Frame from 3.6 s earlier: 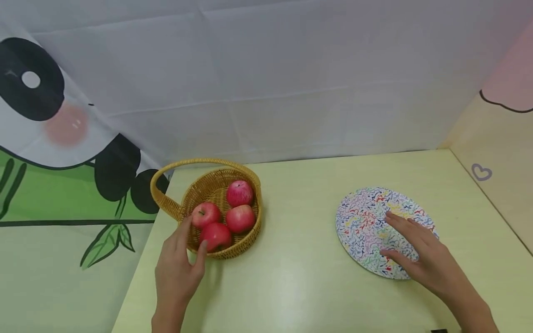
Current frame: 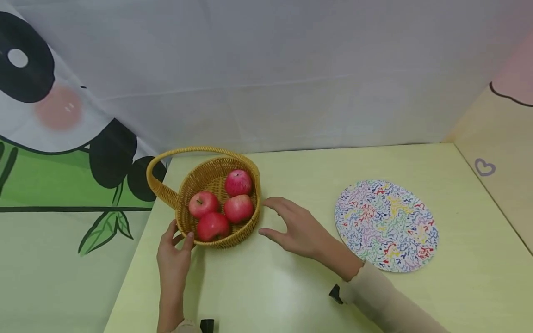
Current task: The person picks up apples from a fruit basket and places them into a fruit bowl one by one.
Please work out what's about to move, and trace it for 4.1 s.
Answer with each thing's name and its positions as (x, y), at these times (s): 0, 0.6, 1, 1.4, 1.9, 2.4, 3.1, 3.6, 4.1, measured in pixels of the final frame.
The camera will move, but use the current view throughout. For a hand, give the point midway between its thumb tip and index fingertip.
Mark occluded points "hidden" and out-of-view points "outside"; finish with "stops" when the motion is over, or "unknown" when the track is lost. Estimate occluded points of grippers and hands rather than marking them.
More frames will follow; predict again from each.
right hand: (254, 218) (235, 214) (224, 211) (212, 207) (199, 204) (196, 201) (193, 201) stops

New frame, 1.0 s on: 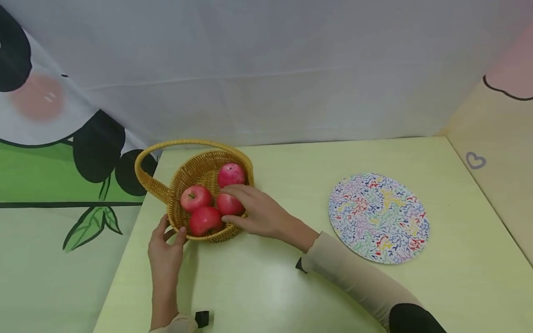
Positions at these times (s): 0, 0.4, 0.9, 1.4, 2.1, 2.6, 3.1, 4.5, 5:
right hand: (217, 206) (205, 203) (191, 200) (188, 196) (185, 196) (184, 200) (184, 199) (182, 187) (183, 187)

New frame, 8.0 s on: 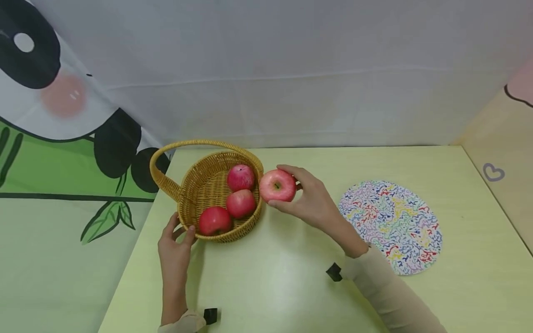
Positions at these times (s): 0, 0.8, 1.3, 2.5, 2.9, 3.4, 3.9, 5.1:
pinkish-red apple: (277, 187) (305, 187) (322, 186) (374, 198) (386, 201) (393, 204) stops
right hand: (267, 185) (295, 184) (312, 183) (367, 194) (381, 195) (388, 197) (389, 196) (396, 189)

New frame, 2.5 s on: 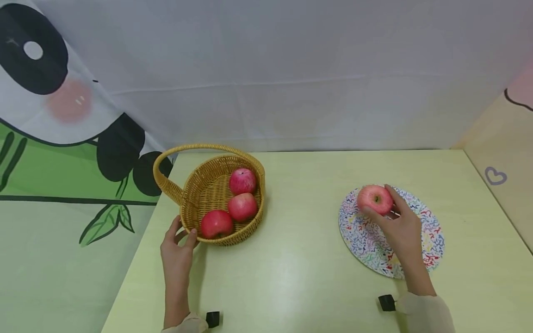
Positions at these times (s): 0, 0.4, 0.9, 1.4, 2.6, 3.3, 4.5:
pinkish-red apple: (375, 201) (387, 204) (394, 207) stops
right hand: (368, 197) (382, 198) (390, 200) (391, 199) (398, 192) (394, 185) (341, 188)

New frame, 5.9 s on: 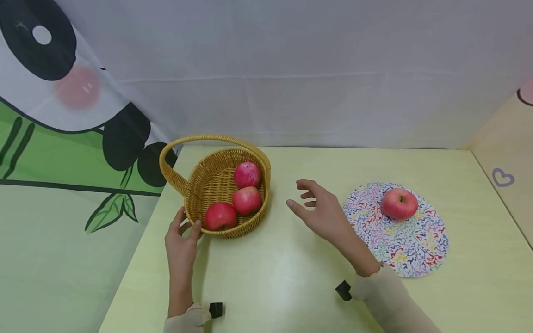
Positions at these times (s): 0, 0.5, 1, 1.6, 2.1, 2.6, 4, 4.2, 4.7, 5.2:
right hand: (285, 193) (261, 195) (246, 190) (236, 191) (233, 190) (234, 191) (231, 198) (230, 197) (229, 195) (231, 193)

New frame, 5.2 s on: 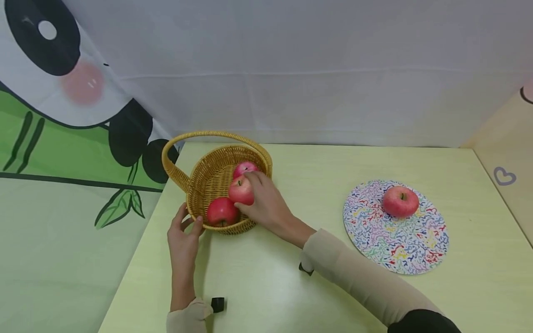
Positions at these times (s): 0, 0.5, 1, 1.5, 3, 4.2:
pinkish-red apple: (243, 192) (244, 194) (246, 196) (255, 198) (312, 211) (365, 215)
right hand: (233, 189) (233, 192) (238, 198) (249, 200) (309, 215) (360, 220)

